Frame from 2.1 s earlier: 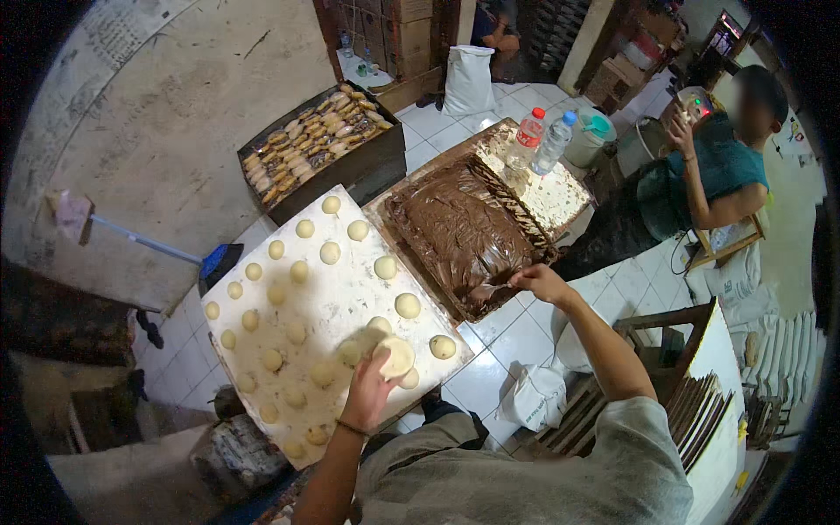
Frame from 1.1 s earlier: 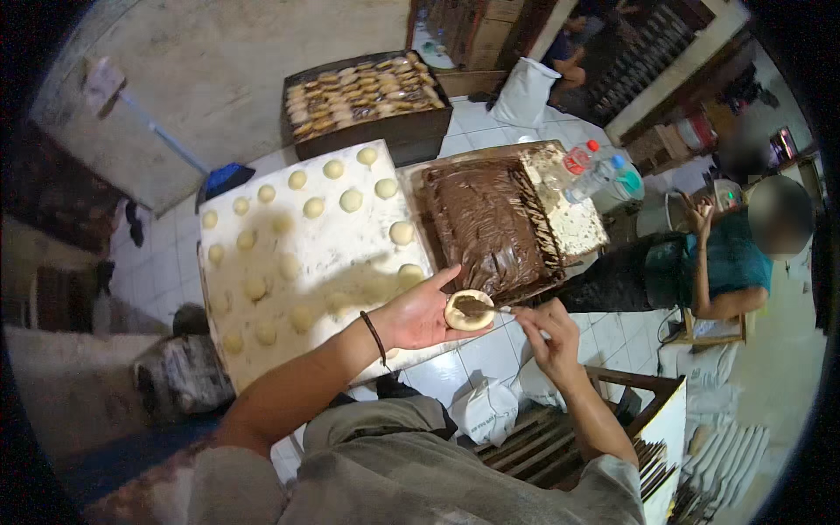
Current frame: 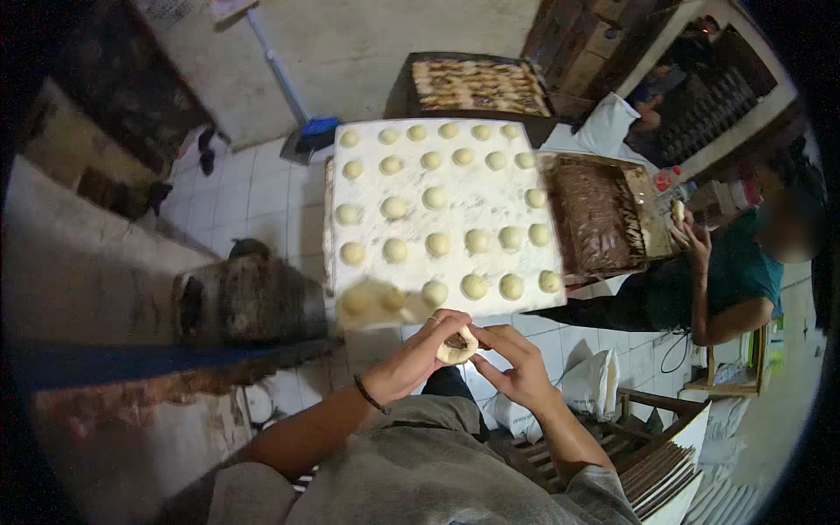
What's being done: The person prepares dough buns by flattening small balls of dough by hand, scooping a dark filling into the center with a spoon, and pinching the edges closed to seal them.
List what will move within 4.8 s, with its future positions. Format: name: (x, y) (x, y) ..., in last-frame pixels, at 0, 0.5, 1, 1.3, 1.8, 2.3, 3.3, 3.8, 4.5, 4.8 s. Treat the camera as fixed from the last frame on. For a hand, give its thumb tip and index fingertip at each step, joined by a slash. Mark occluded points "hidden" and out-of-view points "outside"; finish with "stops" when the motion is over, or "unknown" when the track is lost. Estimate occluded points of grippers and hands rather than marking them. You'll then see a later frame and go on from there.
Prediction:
pale dough piece: (457, 346) (355, 423) (343, 461) (348, 457) (354, 472) (358, 503) outside outside outside outside
left hand: (459, 326)/(468, 321) (345, 440)/(353, 404) (329, 463)/(342, 440) (341, 464)/(344, 441) (347, 465)/(351, 449) (353, 489)/(355, 477) outside/(491, 507) outside outside outside
right hand: (473, 363)/(470, 332) (385, 430)/(385, 407) (372, 464)/(366, 445) (371, 461)/(372, 446) (377, 472)/(367, 458) (372, 504)/(364, 488) outside outside outside outside

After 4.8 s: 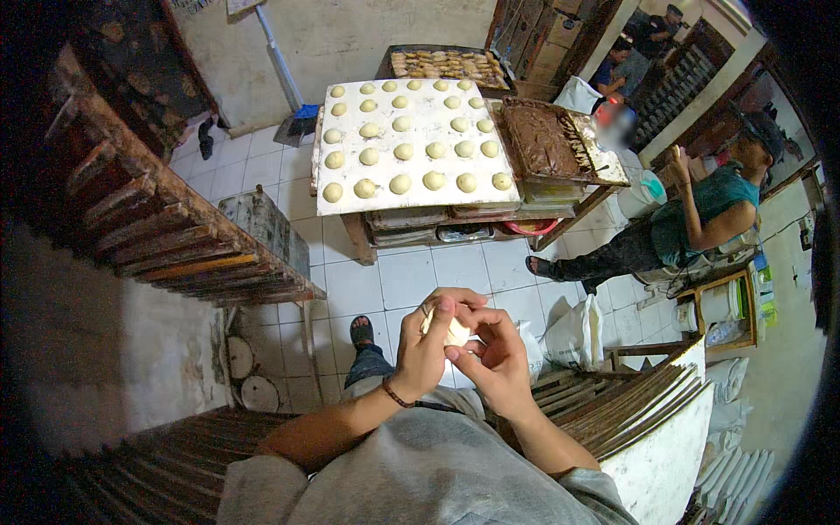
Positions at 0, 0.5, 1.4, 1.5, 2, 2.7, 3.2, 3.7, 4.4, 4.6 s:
pale dough piece: (448, 328) (433, 307) (329, 198) (333, 193) (381, 150) (428, 121) stops
pale dough piece: (400, 101) (400, 101) (400, 101) (400, 101) (400, 101) (400, 101) (399, 99) (354, 161) (374, 270) (373, 273)
left hand: (438, 292)/(464, 323) (409, 268)/(451, 271) (319, 174)/(329, 191) (322, 164)/(333, 182) (375, 139)/(383, 143) (336, 173)/(345, 179) (328, 166)/(334, 171) (338, 147)/(362, 146) (365, 264)/(371, 252) (363, 269)/(366, 263)
right hand: (444, 355)/(460, 317) (444, 316)/(447, 292) (333, 198)/(347, 188) (335, 193)/(348, 180) (385, 153)/(384, 149) (419, 124)/(421, 114) (392, 103)/(393, 95) (353, 153)/(351, 141) (371, 271)/(371, 275) (370, 282)/(373, 285)

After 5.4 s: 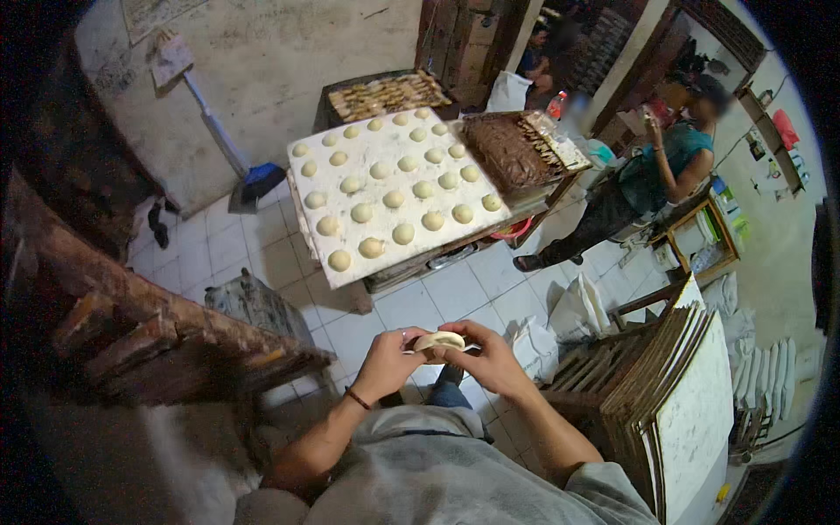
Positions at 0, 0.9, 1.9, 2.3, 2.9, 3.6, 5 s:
pale dough piece: (438, 345) (450, 357) (466, 263) (471, 244) (510, 142) (496, 203) (412, 312)
metal spoon: hidden hidden (532, 174) (528, 174) (563, 134) (512, 205) hidden
left hand: (432, 354)/(424, 345) (451, 358)/(447, 352) (471, 263)/(461, 263) (470, 239)/(463, 242) (497, 125)/(506, 135) (478, 163)/(508, 198) (391, 321)/(401, 296)
right hand: (442, 351)/(442, 341) (459, 356)/(460, 346) (535, 175)/(536, 179) (534, 173)/(532, 179) (570, 131)/(569, 134) (534, 205)/(530, 192) (436, 317)/(426, 300)

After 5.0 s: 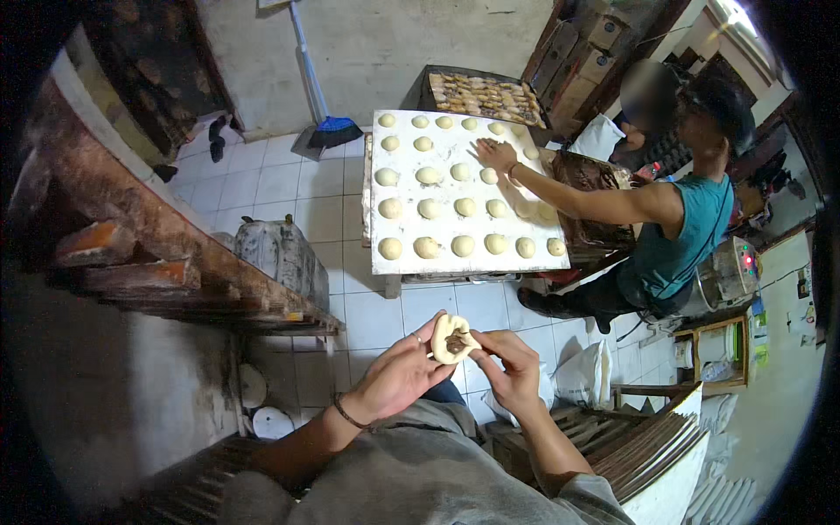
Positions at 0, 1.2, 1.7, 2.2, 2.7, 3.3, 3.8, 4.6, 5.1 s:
pale dough piece: (451, 340) (502, 427) (569, 460) (576, 477) (577, 486) (562, 474) (555, 457) (437, 376) (422, 346)
left hand: (430, 345)/(447, 320) (487, 424)/(503, 411) (552, 463)/(561, 445) (565, 476)/(570, 468) (570, 489)/(572, 481) (567, 493)/(571, 458) (560, 474)/(561, 444) (455, 404)/(458, 365) (444, 379)/(443, 343)
right hand: (473, 354)/(470, 334) (514, 427)/(514, 407) (580, 456)/(577, 446) (584, 484)/(588, 470) (584, 483)/(586, 473) (572, 484)/(574, 476) (561, 467)/(562, 458) (455, 380)/(451, 367) (435, 359)/(424, 341)

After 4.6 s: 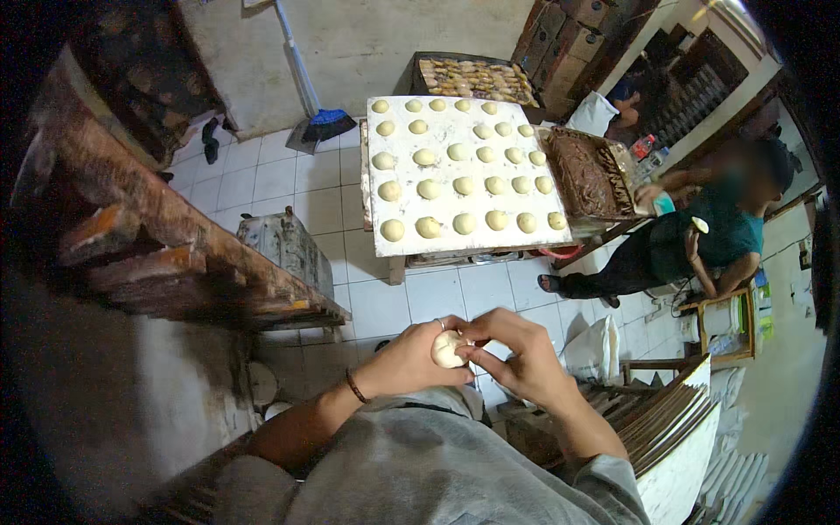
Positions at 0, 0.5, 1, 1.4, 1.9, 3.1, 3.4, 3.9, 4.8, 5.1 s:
pale dough piece: (449, 349) (432, 319) (428, 305) (425, 305) (449, 315) (599, 393) (599, 409) (593, 386) (520, 350) (471, 325)
left hand: (468, 376)/(469, 337) (456, 350)/(453, 315) (445, 325)/(437, 291) (444, 332)/(437, 294) (467, 338)/(466, 300) (606, 372)/(599, 390) (628, 422)/(625, 407) (587, 362)/(601, 346) (514, 326)/(524, 333) (459, 290)/(476, 301)
right hand: (467, 352)/(463, 338) (446, 330)/(434, 312) (439, 315)/(433, 298) (436, 321)/(429, 304) (463, 326)/(455, 308) (592, 405)/(609, 371) (603, 410)/(617, 373) (592, 399)/(605, 365) (528, 346)/(530, 338) (482, 320)/(473, 308)

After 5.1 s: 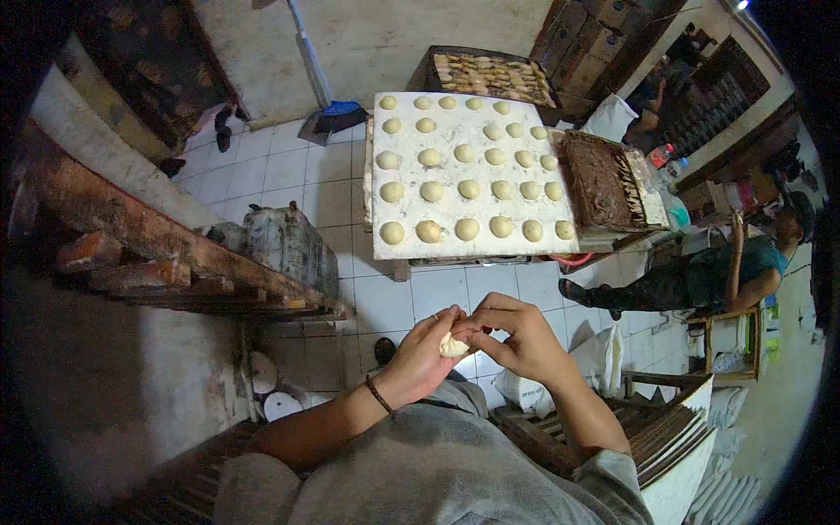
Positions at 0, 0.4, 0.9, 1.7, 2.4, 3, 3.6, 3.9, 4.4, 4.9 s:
pale dough piece: (454, 344) (405, 276) (453, 142) (456, 126) stops
pale dough piece: (425, 125) (425, 125) (425, 125) (423, 123) (420, 264) (440, 326) (449, 339) (448, 346) (459, 354) (503, 316)
left hand: (445, 306)/(463, 319) (397, 264)/(413, 263) (420, 188)/(419, 195) (425, 126)/(424, 122) (414, 250)/(421, 238) (434, 335)/(431, 322) (452, 345)/(441, 340) (449, 347)/(441, 342) (451, 364)/(453, 345) (497, 309)/(493, 305)
right hand: (466, 340)/(456, 328) (420, 282)/(410, 264) (447, 149)/(453, 134) (476, 140)/(477, 132) (424, 266)/(420, 261) (442, 335)/(440, 333) (467, 349)/(462, 353) (466, 355)/(460, 359) (466, 361)/(462, 355) (516, 316)/(510, 310)

